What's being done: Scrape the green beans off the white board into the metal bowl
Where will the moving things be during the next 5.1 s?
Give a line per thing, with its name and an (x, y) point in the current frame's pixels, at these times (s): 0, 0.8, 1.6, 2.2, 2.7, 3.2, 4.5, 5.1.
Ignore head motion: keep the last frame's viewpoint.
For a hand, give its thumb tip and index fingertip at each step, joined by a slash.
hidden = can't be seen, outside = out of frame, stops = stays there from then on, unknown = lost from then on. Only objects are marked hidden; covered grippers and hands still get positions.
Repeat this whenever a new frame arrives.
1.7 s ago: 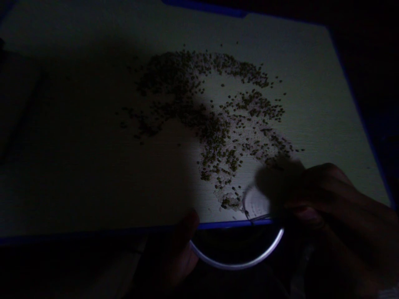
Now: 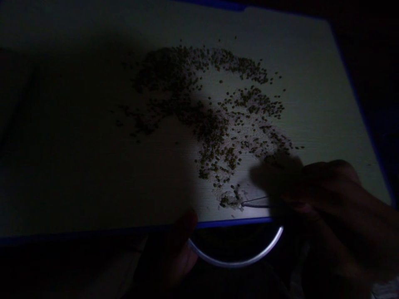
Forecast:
clear plastic scraper: (262, 197) (260, 202) (258, 189) (256, 187) (258, 198) (258, 194) (254, 207) (257, 186)
right hand: (296, 199)/(285, 204) (298, 210)/(290, 213) (294, 205)/(282, 202) (289, 203)/(276, 202) (294, 216)/(286, 216) (291, 212)/(282, 211) (289, 223)/(281, 224) (291, 201)/(281, 200)

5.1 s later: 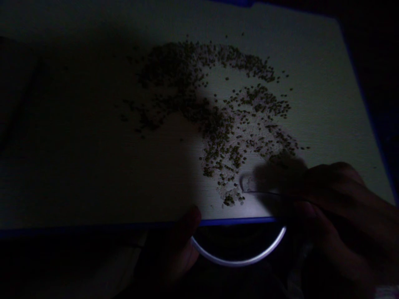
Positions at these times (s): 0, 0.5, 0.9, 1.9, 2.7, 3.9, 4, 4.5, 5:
clear plastic scraper: (262, 185) (259, 199) (259, 205) hidden (256, 196) (257, 200) (257, 194) (255, 203) (253, 208)
left hand: (187, 207)/(195, 190) (193, 210)/(196, 190) (196, 205)/(200, 184) (191, 204)/(195, 182) (191, 207)/(196, 187) (193, 208)/(194, 202) (192, 208)/(194, 206) (191, 210)/(191, 193) (187, 207)/(189, 189)
right hand: (296, 201)/(287, 200) (293, 215)/(285, 211) (296, 225)/(289, 223) unknown

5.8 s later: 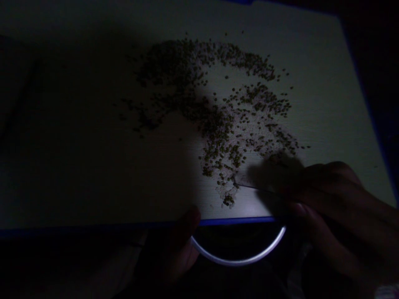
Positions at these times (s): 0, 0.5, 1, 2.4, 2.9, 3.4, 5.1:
clear plastic scraper: (257, 181) (256, 199) (256, 195) hidden (256, 192) (256, 191) (258, 175)
left hand: (191, 205)/(195, 184) (191, 208)/(195, 194) (192, 207)/(197, 187) (186, 205)/(197, 193) (188, 208)/(197, 195) (190, 206)/(197, 196) (193, 204)/(201, 183)
right hand: (285, 201)/(278, 195) (290, 214)/(281, 214) (290, 211)/(274, 211) unknown

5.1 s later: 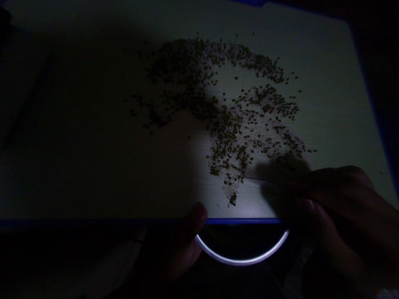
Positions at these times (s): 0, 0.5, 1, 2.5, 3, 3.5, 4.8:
clear plastic scraper: (265, 175) hidden hidden hidden (250, 226) (256, 194) (255, 192)
left hand: (197, 202)/(204, 182) (198, 204)/(204, 179) (193, 204)/(205, 184) (195, 200)/(210, 183) (196, 202)/(213, 187) (197, 201)/(204, 183) (198, 202)/(194, 170)

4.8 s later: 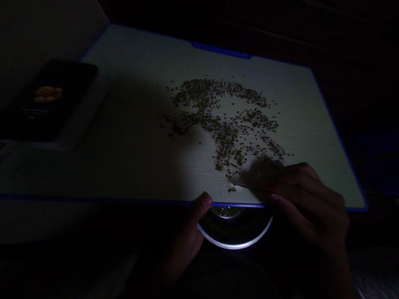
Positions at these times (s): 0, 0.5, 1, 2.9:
clear plastic scraper: (248, 182) (245, 190) (248, 192) (257, 177)
right hand: (267, 197)/(264, 193) (267, 201)/(264, 197) (275, 199)/(264, 199) (281, 188)/(276, 184)

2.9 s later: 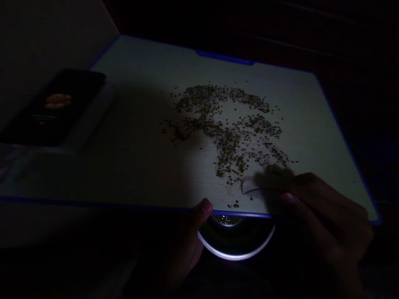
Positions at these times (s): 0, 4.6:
clear plastic scraper: (259, 185) (272, 164)
right hand: (284, 198)/(279, 193) (301, 171)/(292, 168)

